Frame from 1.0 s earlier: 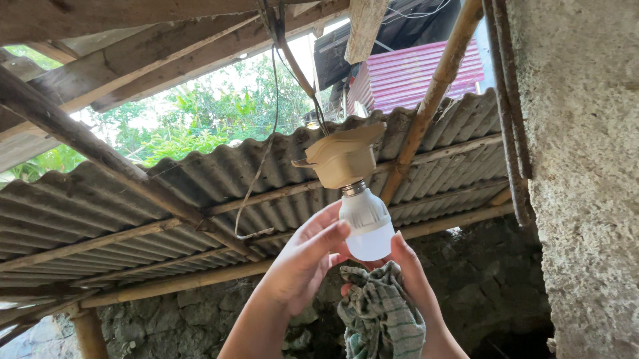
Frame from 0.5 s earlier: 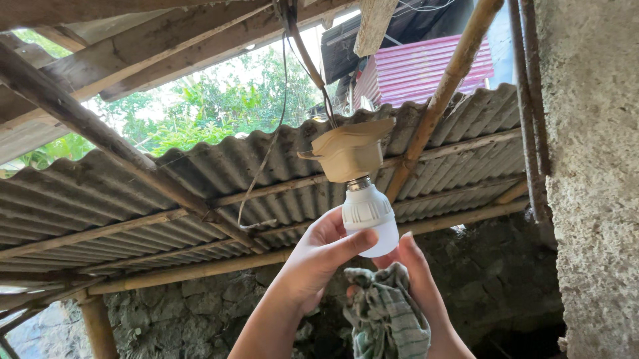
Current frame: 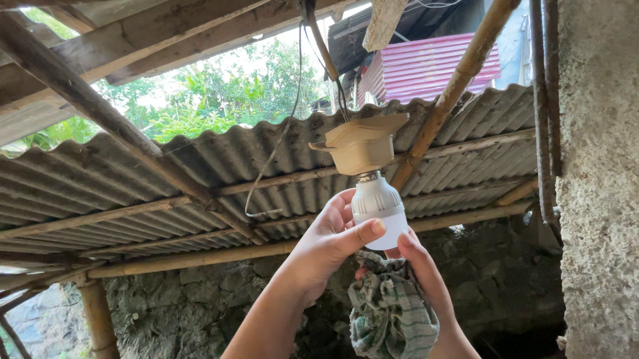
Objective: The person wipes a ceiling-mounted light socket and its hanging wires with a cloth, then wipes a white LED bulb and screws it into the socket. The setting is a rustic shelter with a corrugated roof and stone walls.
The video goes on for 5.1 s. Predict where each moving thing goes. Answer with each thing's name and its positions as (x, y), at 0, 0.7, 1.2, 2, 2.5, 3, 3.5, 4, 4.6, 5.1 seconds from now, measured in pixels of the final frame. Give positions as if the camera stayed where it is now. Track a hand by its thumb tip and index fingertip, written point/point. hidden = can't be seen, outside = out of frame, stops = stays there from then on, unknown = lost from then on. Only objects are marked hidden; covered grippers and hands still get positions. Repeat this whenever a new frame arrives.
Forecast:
left hand: (381, 224)/(374, 194) (380, 231)/(385, 199) (381, 224)/(380, 192) (379, 232)/(380, 187) (357, 219)/(380, 192) (367, 219)/(379, 197) (357, 210)/(371, 194) (367, 211)/(388, 205) (358, 201)/(383, 191) (373, 209)/(384, 188)
right hand: (407, 236)/(380, 219) (410, 239)/(386, 220) (401, 227)/(376, 214) (402, 230)/(381, 212) (412, 222)/(368, 225) (408, 238)/(382, 220) (407, 233)/(375, 224) (426, 223)/(366, 225) (410, 228)/(370, 229) (406, 229)/(381, 215)

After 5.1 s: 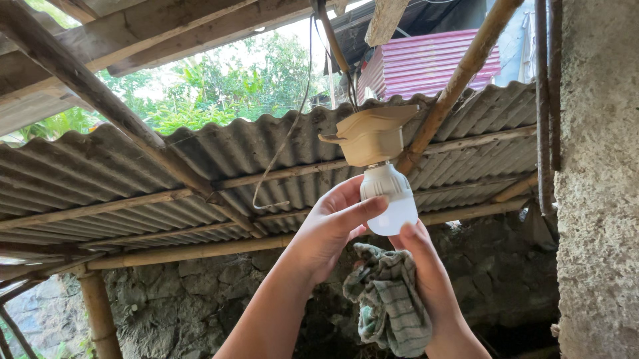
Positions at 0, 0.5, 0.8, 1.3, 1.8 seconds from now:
left hand: (380, 200)/(390, 180) (367, 188)/(393, 181) (372, 198)/(390, 174) (367, 189)/(373, 168) (376, 197)/(382, 169)
right hand: (411, 221)/(386, 207) (417, 216)/(371, 220) (429, 213)/(365, 219) (408, 217)/(373, 214) (406, 219)/(384, 203)

